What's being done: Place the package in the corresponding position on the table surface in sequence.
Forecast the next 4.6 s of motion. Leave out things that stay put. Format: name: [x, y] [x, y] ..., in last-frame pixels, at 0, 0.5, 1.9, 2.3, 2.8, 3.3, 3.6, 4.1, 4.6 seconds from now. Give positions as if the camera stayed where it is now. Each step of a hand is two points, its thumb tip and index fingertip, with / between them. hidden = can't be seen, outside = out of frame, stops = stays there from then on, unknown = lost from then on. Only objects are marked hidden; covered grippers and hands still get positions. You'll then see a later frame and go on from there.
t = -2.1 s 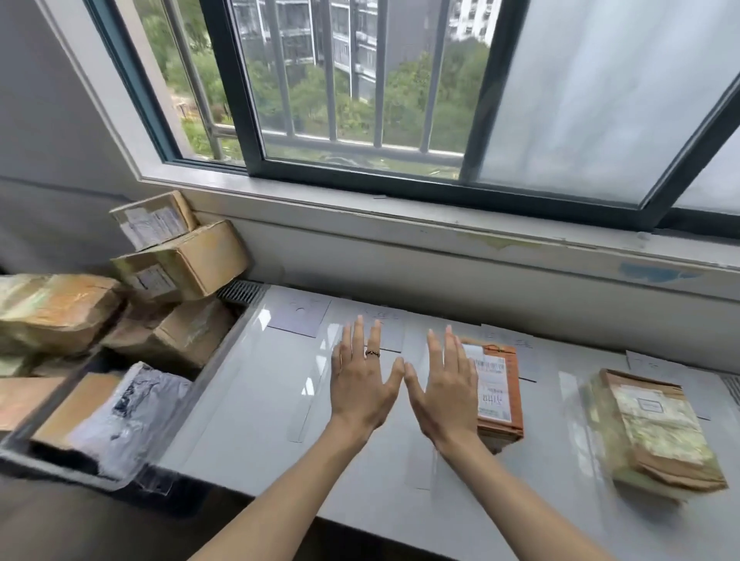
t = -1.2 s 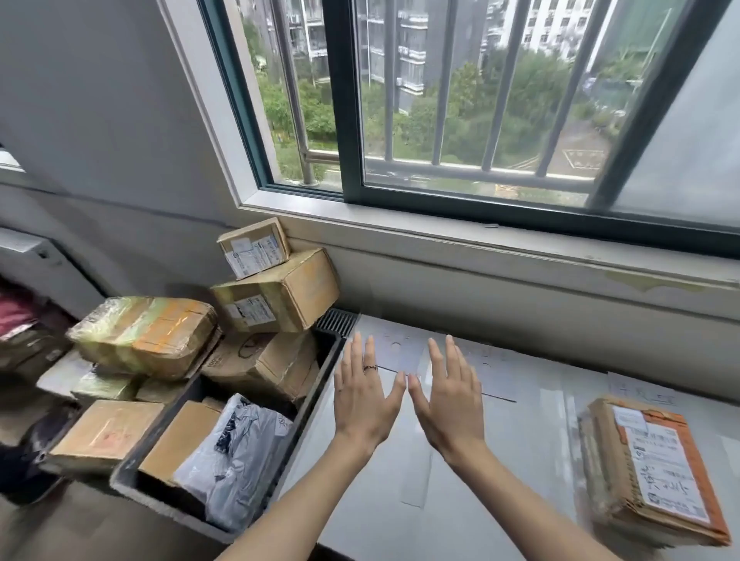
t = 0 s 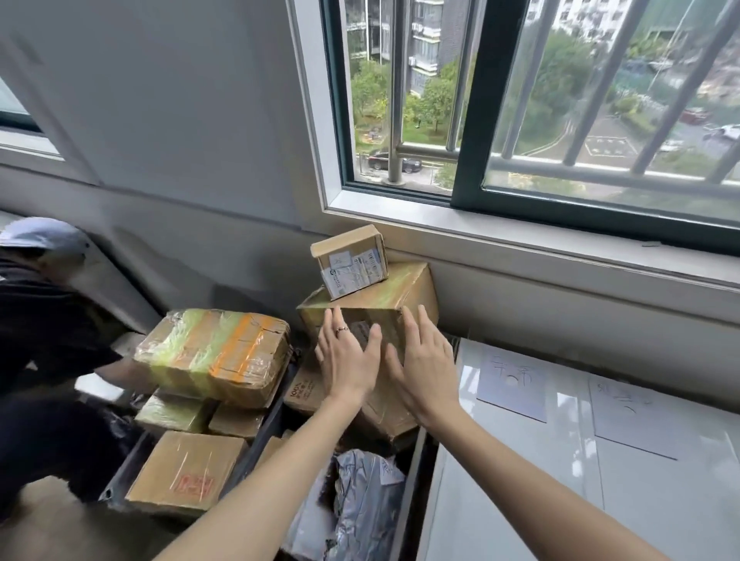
small flat cardboard box with white label and blue-edged sticker: [350, 263] [349, 259] [457, 276] [584, 353] [662, 406] [668, 401] [667, 401] [696, 429] outside
left hand: [373, 323]/[333, 304] [347, 276]/[312, 249] [449, 300]/[408, 238] [594, 372]/[544, 332] [684, 428]/[637, 385] [668, 426]/[647, 380] [672, 424]/[648, 378] outside/[661, 388] outside
right hand: [390, 344]/[408, 309] [366, 274]/[376, 231] [487, 299]/[507, 242] [655, 394]/[690, 332] outside outside outside outside outside

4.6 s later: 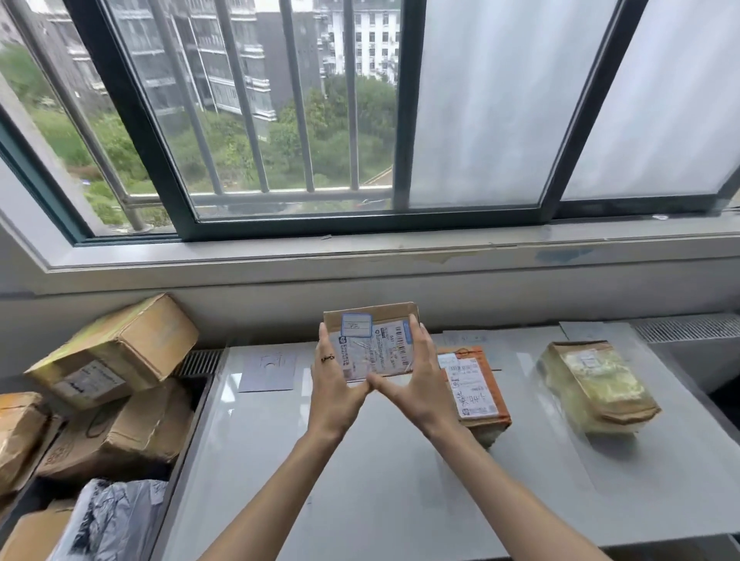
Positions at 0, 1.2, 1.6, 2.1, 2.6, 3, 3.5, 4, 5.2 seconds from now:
small flat cardboard box with white label and blue-edged sticker: [372, 342] [490, 331] [554, 326] [617, 335] [649, 337] [689, 334] [700, 354] [671, 364] [655, 378]
left hand: [382, 379]/[324, 320] [497, 363]/[457, 308] [567, 357]/[525, 306] [641, 365]/[593, 314] [670, 368]/[622, 315] [714, 364]/[666, 314] [725, 371]/[684, 334] [688, 380]/[653, 348] [673, 391]/[645, 353]
right hand: [366, 373]/[414, 311] [497, 360]/[537, 304] [572, 355]/[607, 300] [646, 364]/[667, 308] [679, 366]/[706, 311] [726, 360]/outside [737, 373]/outside [702, 380]/[709, 339] [683, 381]/[691, 350]

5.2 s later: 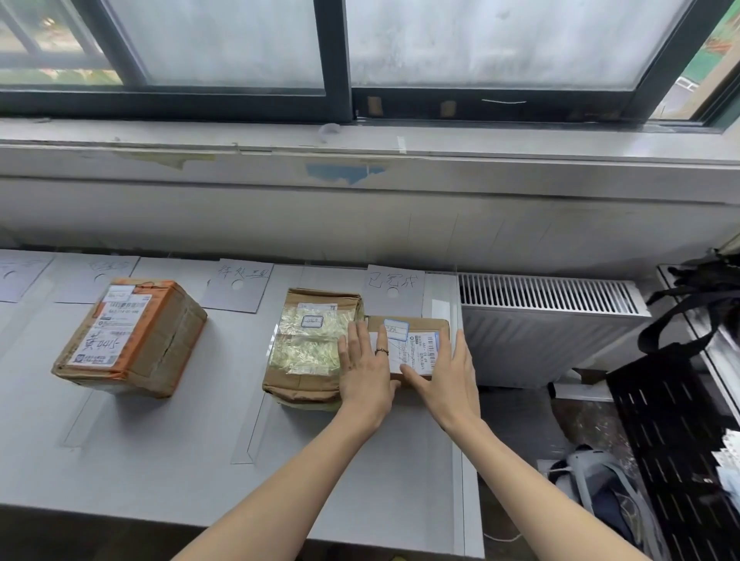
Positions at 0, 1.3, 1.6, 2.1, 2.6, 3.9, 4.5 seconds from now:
left hand: [396, 372]/[378, 319] outside outside outside outside outside outside
right hand: [404, 363]/[448, 324] outside/[52, 259] outside/[20, 242] outside outside outside outside

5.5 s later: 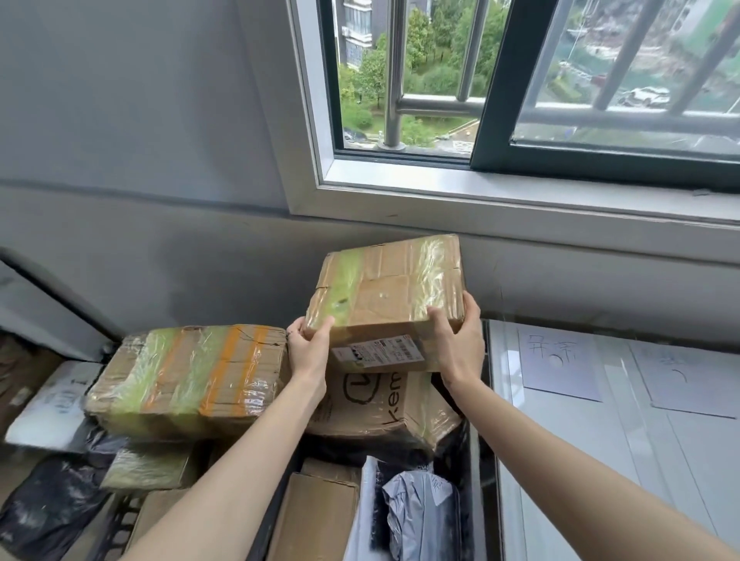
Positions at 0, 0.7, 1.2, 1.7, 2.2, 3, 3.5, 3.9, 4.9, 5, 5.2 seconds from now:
large cardboard box with two yellow-green tape bands: [387, 303] [575, 299] outside outside outside outside outside outside outside outside outside
left hand: [331, 318]/[309, 317] [482, 292]/[461, 302] outside outside outside unknown
right hand: [431, 304]/[460, 289] outside outside outside unknown

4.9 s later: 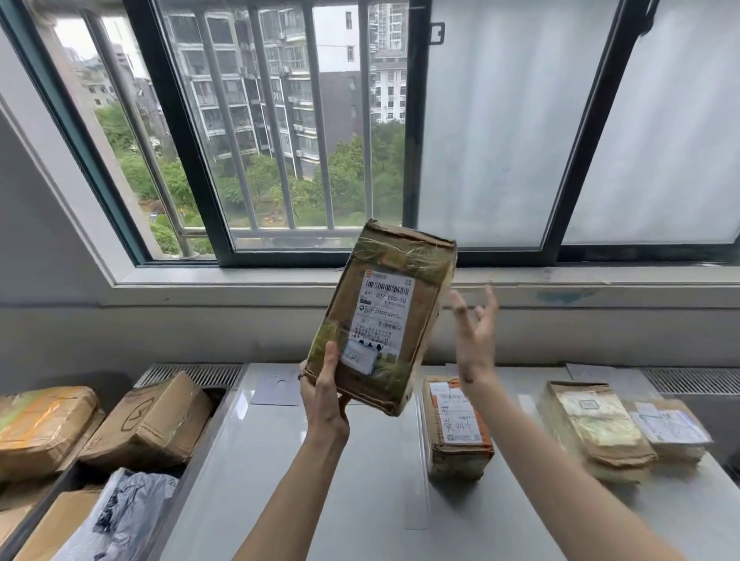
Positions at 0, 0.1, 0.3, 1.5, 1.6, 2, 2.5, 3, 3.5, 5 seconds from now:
large cardboard box with two yellow-green tape bands: [380, 316] [390, 314] [407, 320] [421, 320] [435, 320] [510, 316] [579, 351] [623, 379] [604, 388] [588, 404]
left hand: [339, 344]/[334, 351] [350, 342]/[342, 349] [370, 353]/[357, 348] [391, 354]/[387, 340] [409, 354]/[396, 343] [539, 360]/[515, 341] [620, 386]/[606, 380] [668, 390]/[640, 388] [648, 409]/[620, 378] [662, 409]/[608, 379]
right hand: [451, 294]/[481, 281] [419, 340]/[445, 310] [416, 350]/[444, 322] [440, 350]/[457, 330] [459, 353]/[471, 336] [612, 354]/[587, 338] [720, 387]/[718, 371] [738, 402]/outside [728, 405]/[738, 390] [712, 406]/[702, 378]

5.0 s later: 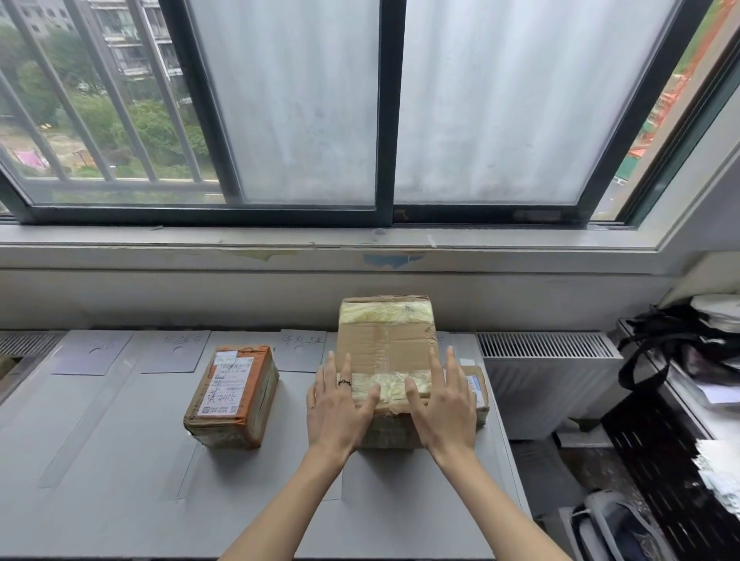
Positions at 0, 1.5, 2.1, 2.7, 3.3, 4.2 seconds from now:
left hand: [375, 382]/[344, 350] [50, 377]/[38, 335] outside outside outside outside
right hand: [410, 379]/[433, 348] [73, 373]/[127, 337] outside/[40, 326] outside outside outside

